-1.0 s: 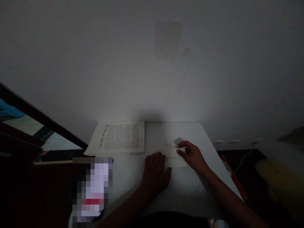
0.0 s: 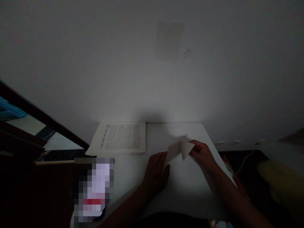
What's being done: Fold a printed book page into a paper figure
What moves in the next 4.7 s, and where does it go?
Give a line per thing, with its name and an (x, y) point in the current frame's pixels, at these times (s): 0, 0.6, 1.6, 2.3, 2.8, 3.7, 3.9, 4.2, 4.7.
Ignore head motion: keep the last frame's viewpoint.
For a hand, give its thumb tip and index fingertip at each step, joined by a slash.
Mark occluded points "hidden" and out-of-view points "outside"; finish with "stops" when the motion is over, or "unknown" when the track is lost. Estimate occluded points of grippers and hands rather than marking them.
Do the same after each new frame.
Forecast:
folded printed book page: (180, 149) (174, 157) (170, 155) (170, 156) (169, 154) (168, 153) (168, 153) stops
left hand: (166, 167)/(168, 154) (161, 166)/(168, 154) (159, 163)/(164, 162) (155, 165)/(159, 163) (156, 160)/(154, 162) (155, 158)/(152, 159) stops
right hand: (186, 150)/(187, 148) (178, 149)/(172, 139) (182, 164)/(177, 163) (188, 166)/(184, 164) (186, 158)/(187, 160) (185, 154)/(187, 156) (179, 155)/(178, 146) (167, 157)/(167, 154) (166, 155)/(167, 154)

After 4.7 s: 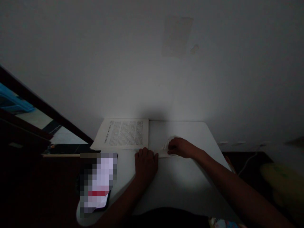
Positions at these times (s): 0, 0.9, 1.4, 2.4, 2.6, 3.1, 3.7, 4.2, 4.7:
left hand: (156, 154)/(153, 157) (172, 166)/(173, 160) (172, 167)/(173, 158) (167, 165)/(170, 158) (163, 164)/(165, 156) stops
right hand: (169, 153)/(170, 151) (168, 153)/(170, 152) (170, 153)/(169, 151) (173, 157)/(171, 151) (176, 157)/(174, 151) (187, 157)/(186, 153) (185, 156)/(182, 152) (171, 157)/(169, 149) (169, 163)/(166, 153)

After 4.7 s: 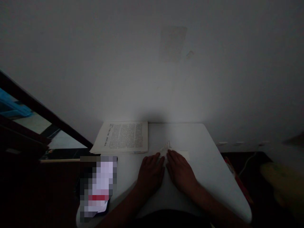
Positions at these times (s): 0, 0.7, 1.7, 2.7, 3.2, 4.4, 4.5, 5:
folded printed book page: (168, 151) (169, 152) (171, 151) (171, 151) (173, 152) stops
left hand: (162, 168)/(165, 158) (168, 162)/(169, 151) (170, 153)/(170, 142) (169, 159)/(171, 147) (173, 154)/(171, 141) (173, 151)/(170, 140) stops
right hand: (169, 165)/(166, 155) (172, 163)/(170, 152) (174, 160)/(171, 151) (174, 160)/(171, 151) (178, 163)/(177, 154) (183, 161)/(177, 149) (187, 165)/(180, 152) (191, 167)/(183, 155)

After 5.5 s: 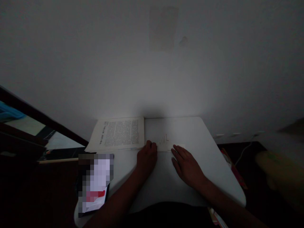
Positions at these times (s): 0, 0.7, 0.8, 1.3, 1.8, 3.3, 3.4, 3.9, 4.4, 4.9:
folded printed book page: (166, 144) (166, 145) (166, 145) (165, 144) (164, 143) (168, 153) (168, 152) (168, 150) stops
left hand: (155, 147)/(155, 148) (157, 156)/(158, 150) (161, 160)/(164, 151) (163, 161)/(164, 150) (162, 161)/(164, 150) (155, 155)/(157, 154) (155, 153)/(156, 153) (154, 155)/(155, 150) (154, 158)/(156, 151) (155, 159)/(156, 151)
right hand: (174, 160)/(172, 150) (167, 162)/(165, 151) (167, 162)/(165, 150) (168, 152)/(168, 143) (167, 152)/(165, 134) (176, 168)/(169, 157) (170, 169)/(165, 158) (163, 164)/(161, 162) (162, 160)/(163, 160) (162, 159)/(163, 160)

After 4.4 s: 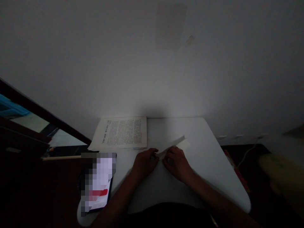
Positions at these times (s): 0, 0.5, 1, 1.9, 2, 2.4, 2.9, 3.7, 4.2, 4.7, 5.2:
folded printed book page: (171, 149) (171, 148) (171, 147) (171, 148) (171, 148) (172, 149) (174, 154) (159, 140) (156, 143) (156, 143) (155, 145)
left hand: (156, 158)/(158, 151) (158, 159)/(159, 151) (160, 158)/(157, 157) (157, 157)/(155, 159) (157, 157)/(155, 158) (157, 157)/(156, 157) (157, 158)/(156, 157) (167, 143)/(168, 154) (163, 145)/(163, 155) (164, 147)/(166, 156) (167, 150)/(169, 160)
right hand: (164, 160)/(165, 160) (164, 159)/(165, 161) (164, 159)/(167, 160) (162, 158)/(167, 160) (164, 159)/(168, 160) (173, 158)/(174, 160) (185, 142)/(185, 135) (174, 142)/(175, 138) (168, 154)/(168, 144) (169, 152)/(167, 149) (170, 149)/(170, 151)

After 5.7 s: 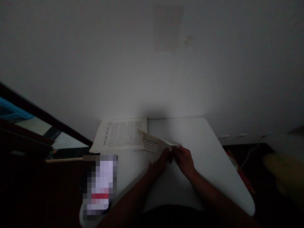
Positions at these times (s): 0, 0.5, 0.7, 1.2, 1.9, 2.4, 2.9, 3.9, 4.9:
folded printed book page: (155, 146) (156, 145) (158, 145) (168, 148) (174, 145) (171, 139) (171, 140) (174, 140) (176, 140)
left hand: (168, 149)/(168, 162) (166, 149)/(167, 161) (166, 150)/(166, 160) (168, 162)/(169, 155) (166, 150)/(165, 148) (158, 148)/(159, 146) (159, 146)/(156, 147) (159, 144)/(158, 142) (169, 149)/(169, 153)
right hand: (174, 146)/(170, 153) (173, 148)/(169, 155) (184, 145)/(175, 146) (184, 140)/(181, 136) (192, 139)/(190, 138) (189, 141)/(186, 141) (182, 145)/(184, 145) (190, 137)/(191, 139) (175, 145)/(177, 152)

